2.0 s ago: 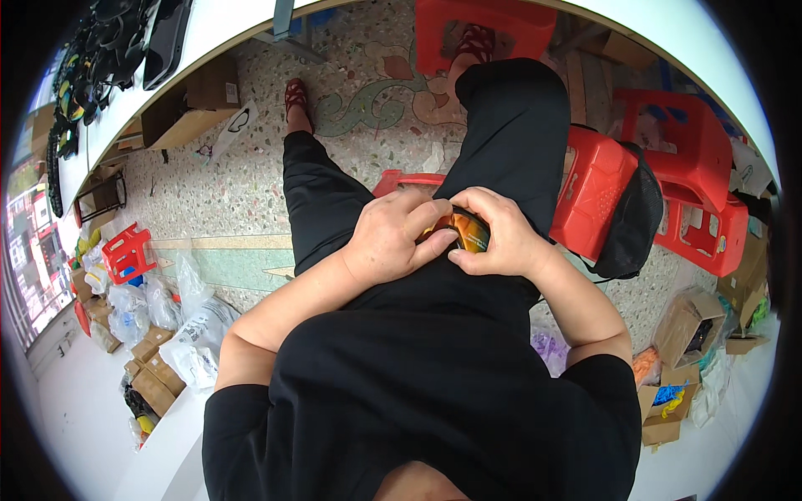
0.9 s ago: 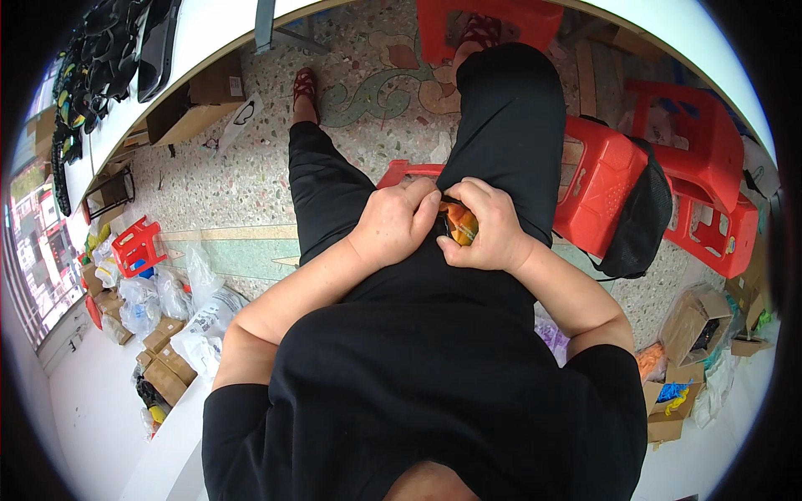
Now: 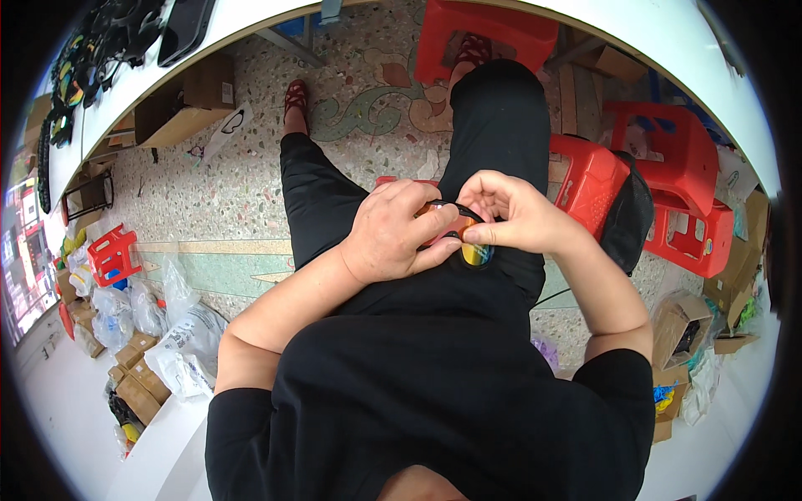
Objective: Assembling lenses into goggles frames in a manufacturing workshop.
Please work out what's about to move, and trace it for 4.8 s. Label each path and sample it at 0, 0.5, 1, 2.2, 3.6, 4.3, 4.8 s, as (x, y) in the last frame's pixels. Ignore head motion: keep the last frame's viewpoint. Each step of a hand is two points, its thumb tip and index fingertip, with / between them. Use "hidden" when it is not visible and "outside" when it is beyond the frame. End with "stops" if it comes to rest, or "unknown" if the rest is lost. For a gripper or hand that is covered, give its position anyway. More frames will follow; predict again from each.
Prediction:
black goggles with mirrored lens: (459, 229) (475, 244) (464, 230) (453, 200) outside (387, 82) (410, 227)
left hand: (449, 244)/(450, 211) (458, 244)/(463, 214) (451, 231)/(448, 208) (451, 208)/(431, 172) outside/(385, 53) (399, 126)/(358, 62) (396, 269)/(392, 196)
right hand: (465, 240)/(461, 205) (466, 241)/(469, 217) (457, 262)/(466, 211) (452, 223)/(466, 168) outside (379, 147)/(388, 30) (445, 265)/(427, 188)

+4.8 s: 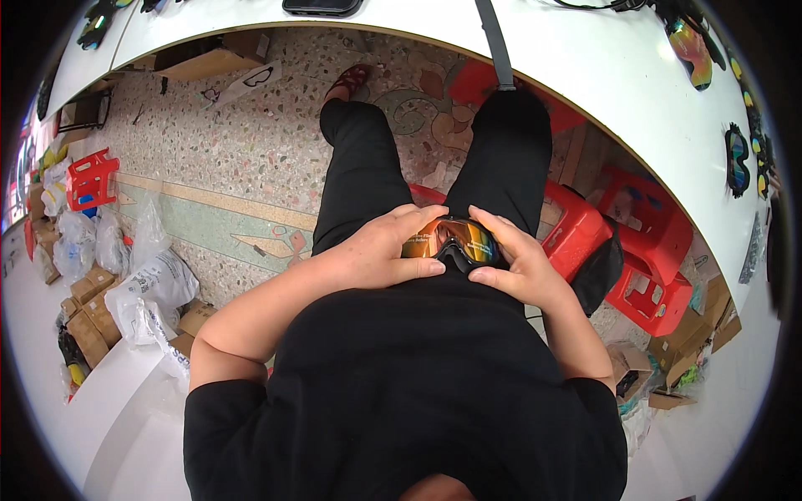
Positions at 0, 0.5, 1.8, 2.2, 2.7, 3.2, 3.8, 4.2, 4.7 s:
left hand: (438, 272)/(444, 211) (437, 265)/(448, 211) (421, 280)/(433, 213) (426, 279)/(430, 214) (443, 274)/(450, 208) (421, 275)/(435, 210) (437, 255)/(442, 202) (444, 255)/(454, 198) (443, 252)/(440, 201)
right hand: (471, 277)/(471, 213) (460, 271)/(461, 216) (466, 280)/(471, 217) (459, 274)/(462, 223) (471, 237)/(474, 211) (468, 266)/(464, 213) (459, 252)/(470, 210) (459, 255)/(486, 210) (452, 254)/(449, 225)

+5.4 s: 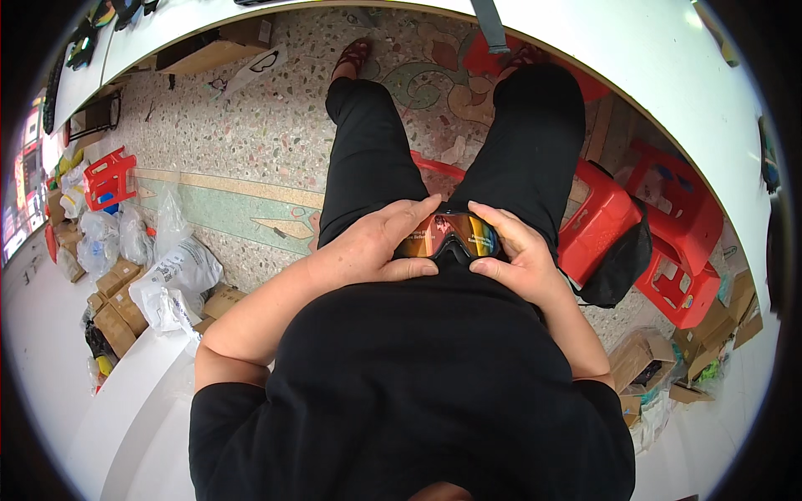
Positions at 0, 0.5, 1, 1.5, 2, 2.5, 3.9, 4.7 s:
black goggles with mirrored lens: (449, 235) (453, 232) (469, 225) (478, 193) (497, 194) (735, 152) hidden hidden
left hand: (431, 272)/(439, 199) (440, 260)/(447, 198) (459, 238)/(462, 196) (460, 214)/(466, 144) (481, 220)/(466, 147) (429, 185)/(430, 168) (402, 180)/(395, 179) (388, 165)/(382, 167)
right hand: (471, 269)/(470, 206) (461, 263)/(471, 205) (459, 237)/(485, 204) (489, 234)/(531, 178) (541, 219)/(548, 188) (743, 197)/(748, 200) unknown

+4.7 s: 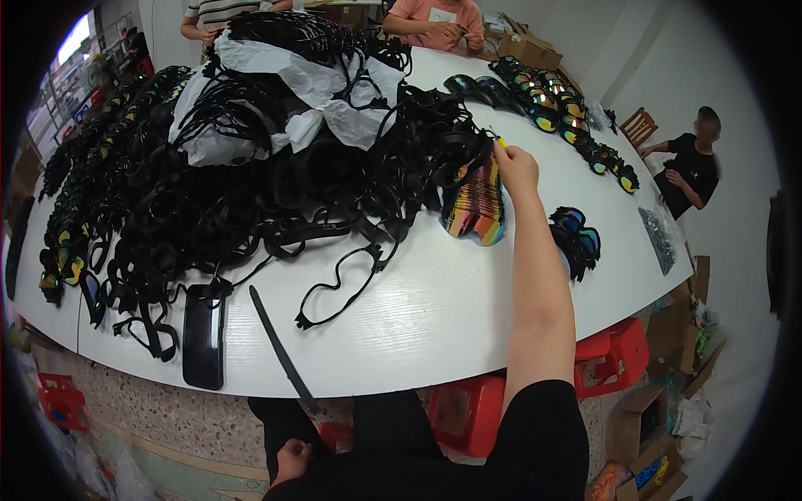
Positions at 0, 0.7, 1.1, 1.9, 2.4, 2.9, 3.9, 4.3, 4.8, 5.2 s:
rainbow mirrored lens: hidden hidden hidden hidden hidden hidden (453, 318) (468, 343) (408, 403) (356, 457)
black goggle frame: (159, 336) (159, 336) (159, 336) (159, 336) (159, 336) (159, 336) (159, 336) (159, 336) (156, 340) (288, 461)
stack of rainbow lenses: (475, 200) (475, 206) (476, 206) (476, 229) (465, 263) (453, 269) (451, 281) stops
left hand: (308, 446)/(305, 448) (307, 445)/(301, 448) (308, 445)/(302, 447) (307, 443)/(303, 447) (306, 441)/(305, 446) (305, 443)/(304, 448) (310, 443)/(308, 447) (188, 390)/(178, 380) (160, 337)/(155, 333) (255, 462)/(265, 457)
right hand: (493, 144)/(498, 158) (472, 145)/(474, 144) (468, 147)/(471, 147) (470, 166)/(475, 156) (454, 192)/(459, 179) (448, 183)/(452, 177) (459, 324)/(467, 304) (463, 340)/(475, 328) (413, 418)/(426, 401) (367, 458)/(337, 437)

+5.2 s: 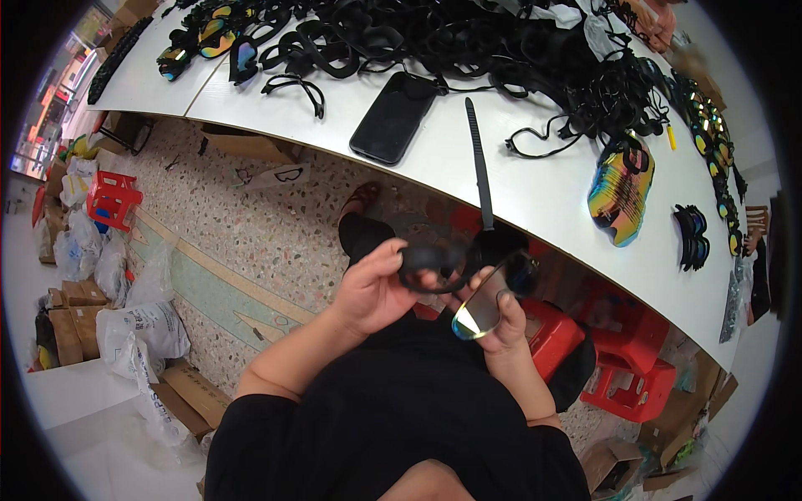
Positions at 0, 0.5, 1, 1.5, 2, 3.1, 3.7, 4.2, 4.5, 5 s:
rainbow mirrored lens: (491, 298) (431, 309) (462, 289) (465, 286) (463, 286) (458, 288) (452, 294) (447, 298) (446, 304) (447, 306)
black goggle frame: (439, 266) (433, 279) (442, 257) (443, 277) (448, 274) (447, 280) (439, 288) (435, 292) (446, 291) (444, 294)
left hand: (390, 256)/(410, 253) (428, 266)/(431, 281) (434, 247)/(439, 250) (439, 247)/(441, 257) (441, 251)/(442, 259) (440, 289)/(451, 260) (441, 317)/(465, 269) (440, 326)/(461, 281) (429, 331)/(452, 281) (429, 335)/(455, 284)
right hand: (507, 301)/(479, 272) (446, 324)/(444, 293) (466, 309)/(481, 286) (464, 305)/(482, 284) (463, 304)/(481, 283) (461, 307)/(476, 284) (453, 312)/(469, 293) (453, 314)/(466, 293) (466, 312)/(476, 285) (471, 308)/(466, 296)

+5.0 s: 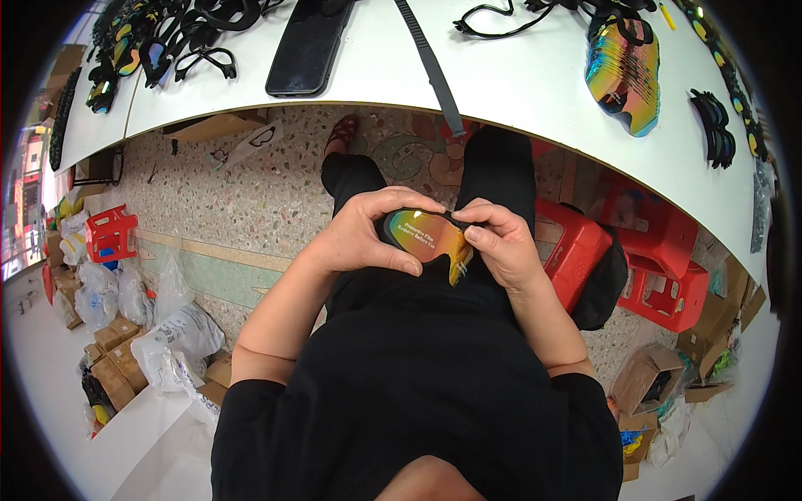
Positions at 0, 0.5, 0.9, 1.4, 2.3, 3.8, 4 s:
rainbow mirrored lens: (435, 238) (439, 237) (433, 221) (440, 206) (440, 210) (435, 230) (435, 227)
left hand: (418, 279)/(437, 210) (424, 275)/(441, 210) (424, 259)/(435, 195) (412, 219)/(408, 174) (411, 217)/(417, 178) (416, 265)/(430, 201) (417, 259)/(428, 196)
right hand: (467, 233)/(456, 220) (471, 229)/(459, 223) (448, 268)/(470, 207) (451, 249)/(467, 202) (452, 252)/(464, 205) (467, 224)/(456, 209) (468, 224)/(457, 213)

